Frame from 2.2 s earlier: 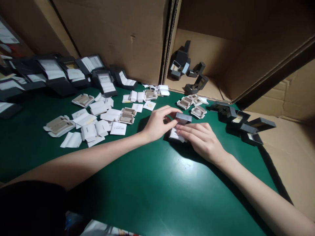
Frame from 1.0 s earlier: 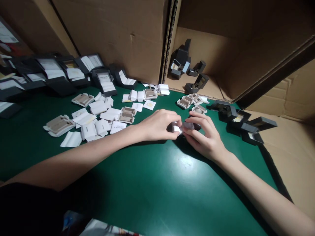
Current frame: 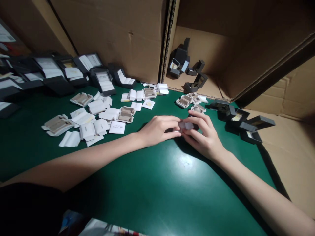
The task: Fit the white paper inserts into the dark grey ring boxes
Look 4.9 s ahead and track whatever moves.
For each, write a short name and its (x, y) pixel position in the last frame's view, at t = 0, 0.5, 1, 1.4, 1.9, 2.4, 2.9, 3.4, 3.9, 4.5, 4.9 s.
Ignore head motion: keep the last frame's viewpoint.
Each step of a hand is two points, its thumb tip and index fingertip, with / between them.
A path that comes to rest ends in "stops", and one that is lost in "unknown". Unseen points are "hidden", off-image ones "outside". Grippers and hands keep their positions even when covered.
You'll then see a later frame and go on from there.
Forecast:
dark grey ring box: (187, 126) (188, 125) (187, 125) (187, 126) (187, 125) (183, 116) (183, 118) (183, 119) (183, 118) (182, 118) (180, 118)
left hand: (180, 133)/(178, 134) (177, 131)/(183, 128) (178, 131)/(181, 130) (180, 130)/(179, 131) (182, 134)/(180, 132) (175, 125)/(179, 128) (174, 128)/(179, 125) (173, 130)/(174, 132) stops

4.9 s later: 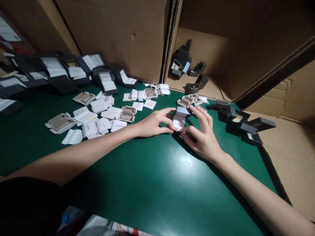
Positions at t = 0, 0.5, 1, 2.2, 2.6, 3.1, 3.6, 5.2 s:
dark grey ring box: (181, 118) (185, 122) (184, 122) (181, 123) (150, 70) (116, 74) (120, 77) (122, 76)
white folded tray insert: (178, 125) (181, 130) (179, 133) (178, 132) (151, 80) (121, 80) (125, 80) (126, 80)
left hand: (173, 132)/(177, 132) (175, 136)/(179, 138) (180, 130)/(178, 130) (177, 142)/(176, 130) (152, 98)/(149, 89) (130, 88)/(118, 84) (124, 83)/(124, 80) (148, 95)/(149, 101)
right hand: (184, 134)/(183, 132) (186, 129)/(187, 130) (184, 132)/(184, 133) (193, 125)/(189, 123) (193, 123)/(190, 122) (191, 124)/(188, 126) (188, 126)/(185, 129) (186, 130)/(181, 131)

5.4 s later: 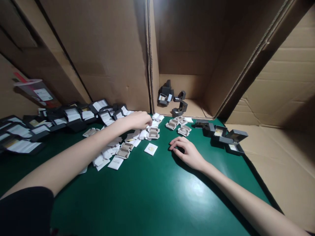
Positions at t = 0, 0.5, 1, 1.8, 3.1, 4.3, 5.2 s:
dark grey ring box: (205, 127) (207, 128) (190, 128) (177, 142) (173, 140) (172, 141) (170, 142)
white paper lid insert: hidden hidden hidden hidden hidden (162, 151) (173, 141)
left hand: (146, 125)/(150, 129) (198, 127)/(200, 129) (184, 119)/(191, 125) (158, 135)/(163, 132) (146, 138)/(148, 137) (166, 149)/(163, 144) (163, 144)/(166, 137)
right hand: (175, 150)/(171, 152) (176, 150)/(172, 152) (176, 150)/(171, 151) (180, 140)/(181, 136) (180, 151)/(174, 155) (180, 148)/(176, 149) (176, 149)/(178, 150)

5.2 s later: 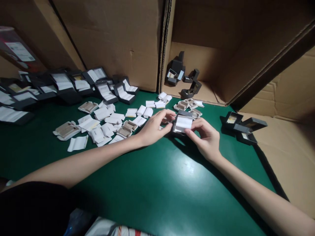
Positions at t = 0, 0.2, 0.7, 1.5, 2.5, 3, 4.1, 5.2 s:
left hand: (172, 125)/(176, 118) (176, 131)/(176, 129) (175, 138)/(176, 136) (175, 139)/(176, 136) (173, 139)/(176, 137) (174, 138)/(174, 137) (174, 138)/(173, 138) (170, 137)/(173, 135)
right hand: (187, 132)/(189, 133) (188, 127)/(191, 128) (183, 130)/(186, 133) (182, 133)/(179, 135) (181, 134)/(178, 134) (181, 134)/(178, 132) (182, 133)/(181, 126) (196, 122)/(199, 110)

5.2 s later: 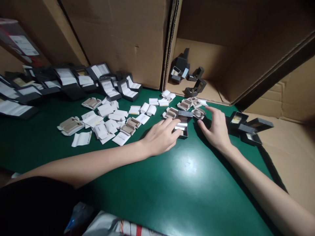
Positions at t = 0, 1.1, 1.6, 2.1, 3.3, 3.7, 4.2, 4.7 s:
dark grey ring box: (183, 125) (183, 123) (183, 123) (183, 122) (184, 122) (184, 122) (187, 119) (189, 119)
white folded tray insert: (198, 113) (197, 121) (196, 123) (193, 125) (196, 130) (197, 129) (193, 129) (191, 130)
left hand: (173, 135)/(176, 133) (175, 134)/(179, 130) (174, 134)/(180, 128) (174, 133)/(177, 130) (173, 133)/(178, 131) (173, 134)/(180, 131) (176, 137)/(180, 134) (177, 136)/(182, 134)
right hand: (200, 121)/(204, 109) (202, 118)/(203, 118) (194, 125)/(195, 121) (191, 129)/(191, 122) (196, 135)/(195, 128) (198, 134)/(196, 128) (193, 134)/(189, 128) (192, 135)/(187, 129)

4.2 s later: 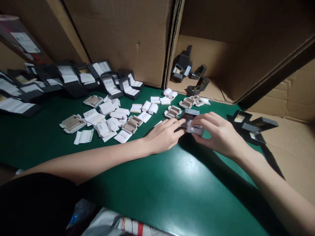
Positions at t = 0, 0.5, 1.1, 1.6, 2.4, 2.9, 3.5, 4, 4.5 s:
dark grey ring box: (190, 117) (191, 118) (189, 118) (192, 119) (194, 121) (194, 121) (194, 123) (192, 124) (190, 125)
white folded tray insert: (195, 128) (193, 129) (188, 129) (185, 130) (184, 130) (184, 130) (182, 130) (182, 132) (180, 130)
left hand: (177, 136)/(182, 132) (178, 135)/(184, 132) (181, 136)/(181, 134) (179, 129)/(181, 129) (176, 126)/(180, 127) (180, 130)/(182, 129) (182, 134)/(184, 131) stops
right hand: (195, 132)/(191, 127) (194, 134)/(189, 127) (189, 136)/(182, 128) (196, 131)/(184, 129) (193, 132)/(188, 130) (192, 131)/(188, 129) (190, 132)/(187, 129) stops

